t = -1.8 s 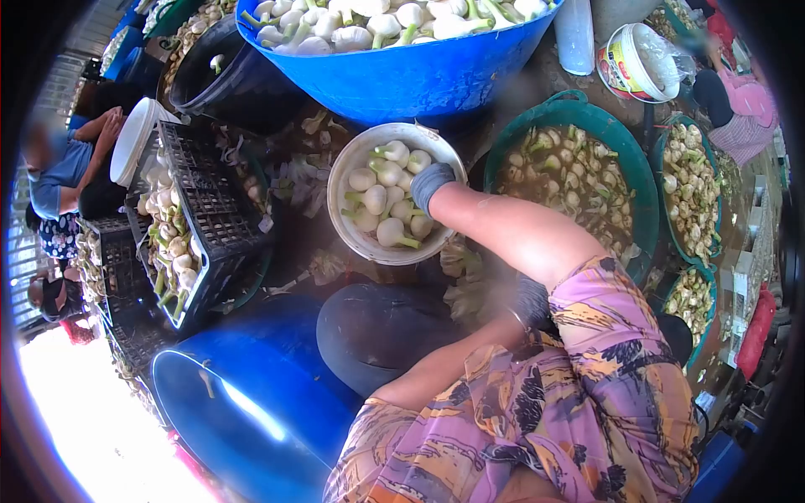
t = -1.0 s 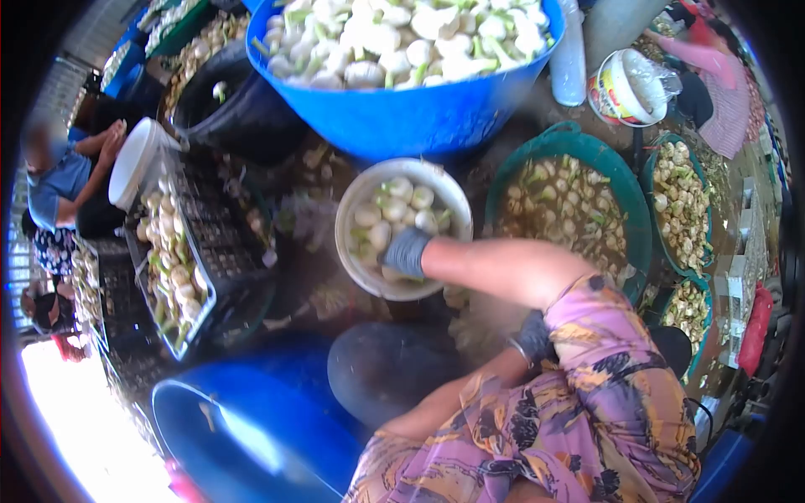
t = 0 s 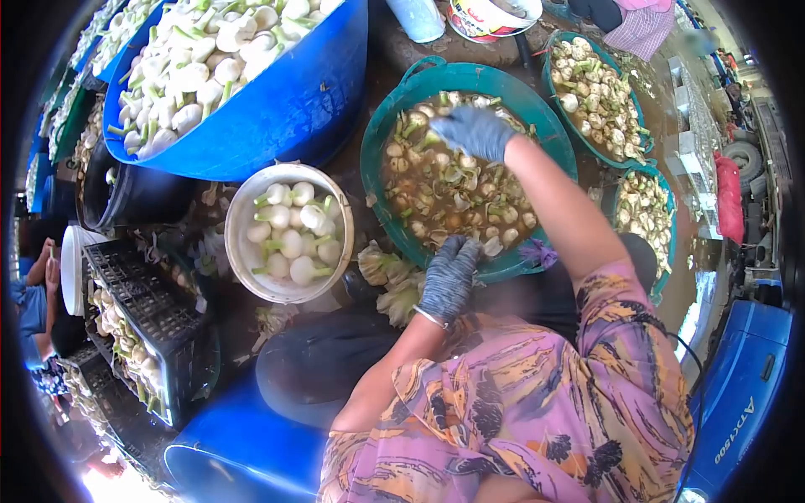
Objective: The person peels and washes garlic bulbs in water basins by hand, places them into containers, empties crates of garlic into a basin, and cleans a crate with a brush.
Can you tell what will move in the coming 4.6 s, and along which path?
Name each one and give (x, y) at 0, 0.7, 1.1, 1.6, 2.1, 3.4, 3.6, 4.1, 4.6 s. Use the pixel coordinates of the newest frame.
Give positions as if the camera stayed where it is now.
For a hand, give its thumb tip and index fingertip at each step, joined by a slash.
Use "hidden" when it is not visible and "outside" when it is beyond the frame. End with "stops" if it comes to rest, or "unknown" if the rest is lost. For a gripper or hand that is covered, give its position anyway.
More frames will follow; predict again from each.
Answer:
garlic bulb with green stem: hidden hidden (470, 178) (510, 208) (506, 205) (541, 216) (540, 222) (538, 226) (538, 241)
left hand: (475, 246)/(479, 246) (483, 200)/(487, 207) (450, 175)/(454, 180) (506, 203)/(507, 200) (510, 214)/(490, 193) (543, 224)/(540, 197) (556, 237)/(550, 207) (553, 246)/(540, 213) (535, 268)/(542, 217)
right hand: (432, 127)/(443, 122) (459, 184)/(471, 174) (465, 192)/(470, 169) (513, 223)/(516, 181) (531, 207)/(534, 202) (573, 212)/(574, 193) (557, 228)/(556, 212) (555, 214)/(556, 206) (537, 238)/(538, 235)

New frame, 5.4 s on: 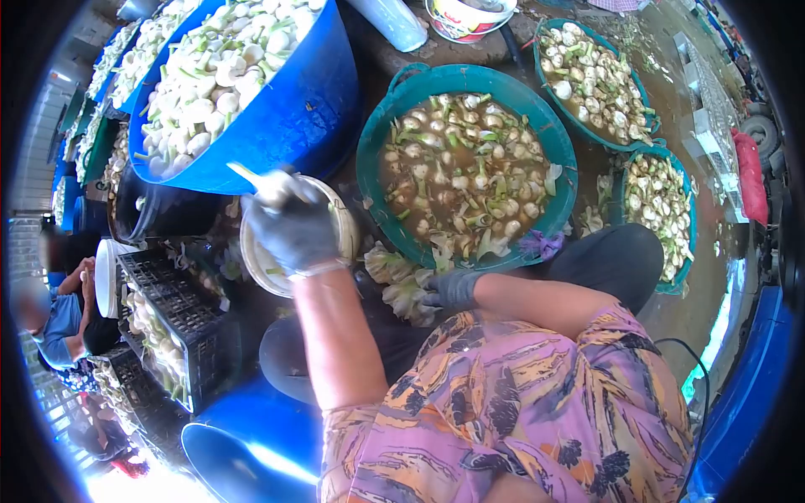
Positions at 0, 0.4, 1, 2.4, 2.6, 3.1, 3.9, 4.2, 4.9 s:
garlic bulb with green stem: hidden hidden (463, 159) (464, 203) (474, 213) (469, 230) (418, 219) (376, 221) hidden
left hand: (246, 195)/(270, 175) (215, 108)/(236, 86) (422, 191)/(430, 195) (455, 206)/(467, 188) (492, 225)/(484, 199) (489, 249)/(474, 219) (418, 221)/(413, 211) (353, 220)/(378, 210) (411, 174)/(417, 175)
right hand: (426, 298)/(433, 291) (470, 179)/(468, 167) (482, 172)/(483, 162) (498, 195)/(493, 179) (498, 210)/(495, 200) (483, 216)/(479, 207) (449, 207)/(438, 211) (432, 243)/(428, 239) (451, 197)/(450, 192)

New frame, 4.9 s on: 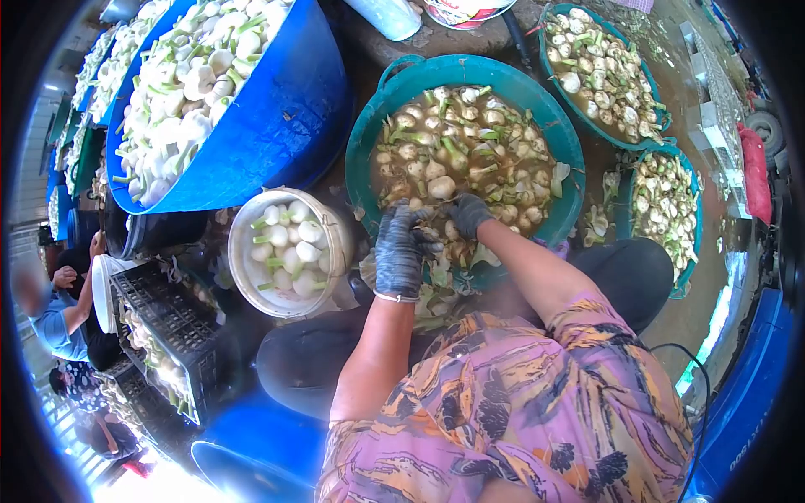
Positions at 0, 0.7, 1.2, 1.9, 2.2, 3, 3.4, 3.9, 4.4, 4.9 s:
garlic bulb with green stem: (441, 187) (465, 220) (467, 224) (473, 243) (472, 251) (414, 251) (234, 62) (189, 101) hidden hidden
left hand: (402, 205)/(410, 201) (479, 243)/(467, 220) (484, 251)/(473, 224) (501, 279)/(495, 242) (506, 285)/(495, 243) (391, 277)/(371, 256) (389, 284)/(364, 264) (373, 281)/(358, 261) (403, 285)/(402, 269) (426, 261)/(430, 250)
right hand: (448, 211)/(447, 204) (499, 230)/(506, 226) (500, 236)/(507, 227) (507, 261)/(503, 247) (504, 255)/(504, 247) (417, 262)/(394, 264) (129, 83)/(164, 72) (171, 129)/(179, 97) (216, 73)/(213, 45) (385, 195)/(394, 205)

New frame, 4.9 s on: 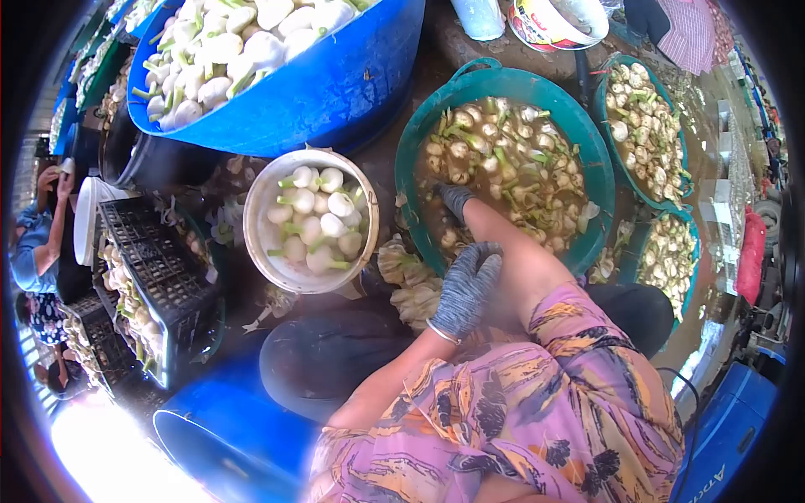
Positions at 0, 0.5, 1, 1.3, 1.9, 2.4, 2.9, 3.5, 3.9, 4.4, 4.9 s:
garlic bulb with green stem: hidden (481, 213) (540, 245) (534, 247) (567, 257) (576, 265) (587, 290) (577, 282) (520, 253) (530, 211) hidden
left hand: (495, 261)/(498, 251) (491, 240)/(492, 234) (539, 255)/(530, 231) (533, 260)/(518, 235) (565, 269)/(567, 241) (590, 288)/(581, 248) (594, 311)/(593, 277) (588, 301)/(584, 263) (505, 240)/(514, 235) (483, 254)/(466, 227) (482, 164)/(464, 161)
right hand: (435, 181)/(439, 195) (502, 186)/(494, 192) (566, 226)/(569, 214) (558, 251)/(563, 244) (586, 259)/(588, 238) (589, 258)/(586, 253) (595, 291)/(600, 280) (591, 285)/(592, 275) (562, 289)/(554, 287) (551, 185)/(514, 178) (580, 124)/(572, 121)

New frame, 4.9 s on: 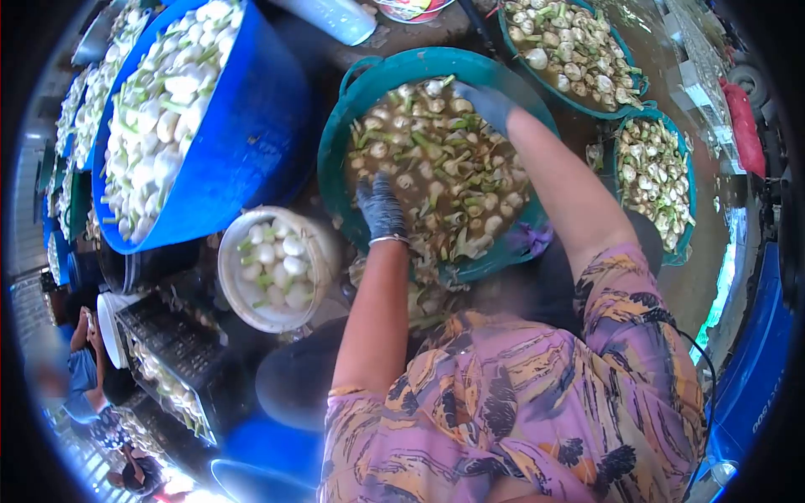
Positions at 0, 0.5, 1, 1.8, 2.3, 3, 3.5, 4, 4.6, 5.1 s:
handful of wet garlic bulbs: hidden (438, 83) (472, 85) hidden hidden hidden hidden hidden hidden hidden
left hand: (377, 173)/(367, 176) (426, 99)/(428, 106) (450, 101)/(449, 100) (398, 75)/(394, 74) (455, 68)/(450, 66) (635, 124)/(616, 96) (401, 74)/(415, 73) (462, 63)/(460, 62) (665, 131)/(648, 105) (376, 116)/(370, 114)
right hand: (453, 86)/(458, 84) (477, 87)/(460, 102) (499, 87)/(482, 91) (514, 67)/(508, 80) (477, 63)/(460, 68) (676, 151)/(675, 158) (508, 86)/(495, 98) (476, 60)/(469, 66) (683, 148)/(677, 144) (522, 116)/(520, 126)

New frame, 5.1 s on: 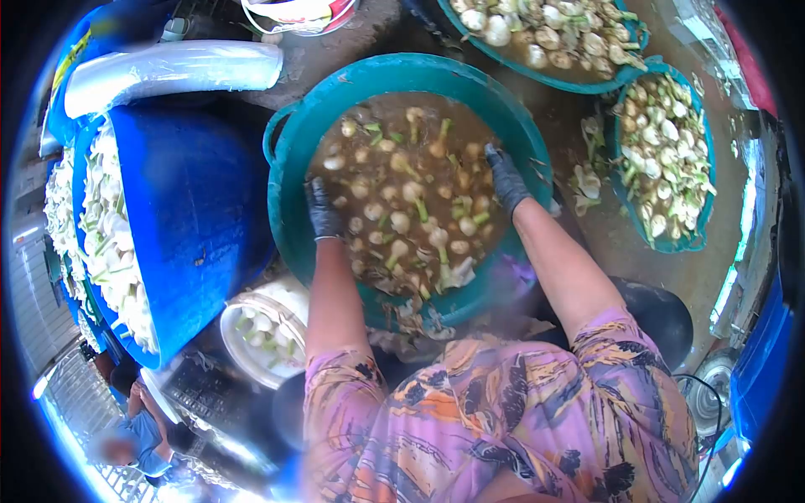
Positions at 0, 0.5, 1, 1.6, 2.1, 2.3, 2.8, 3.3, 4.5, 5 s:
handful of wet garlic bulbs: hidden (381, 113) (453, 99) hidden hidden hidden hidden hidden hidden hidden
handful of wet garlic bulbs: hidden hidden hidden hidden (404, 196) (389, 167) (383, 104) outside hidden hidden
handful of wet garlic bulbs: hidden hidden hidden hidden hidden hidden hidden hidden (414, 245) (522, 77)
left hand: (317, 183)/(314, 175) (351, 103)/(359, 98) (437, 97)/(424, 82) (586, 84)/(574, 63) (354, 185)/(336, 175) (328, 139)/(337, 131) (379, 110)/(372, 95) outside (400, 203)/(407, 200) (511, 8)/(498, 17)
right hand: (485, 145)/(488, 149) (406, 69)/(383, 86) (480, 72)/(448, 71) (720, 119)/(712, 120) (465, 150)/(464, 164) (440, 117)/(415, 131) (393, 86)/(380, 88) outside (407, 199)/(396, 214) (524, 51)/(499, 46)

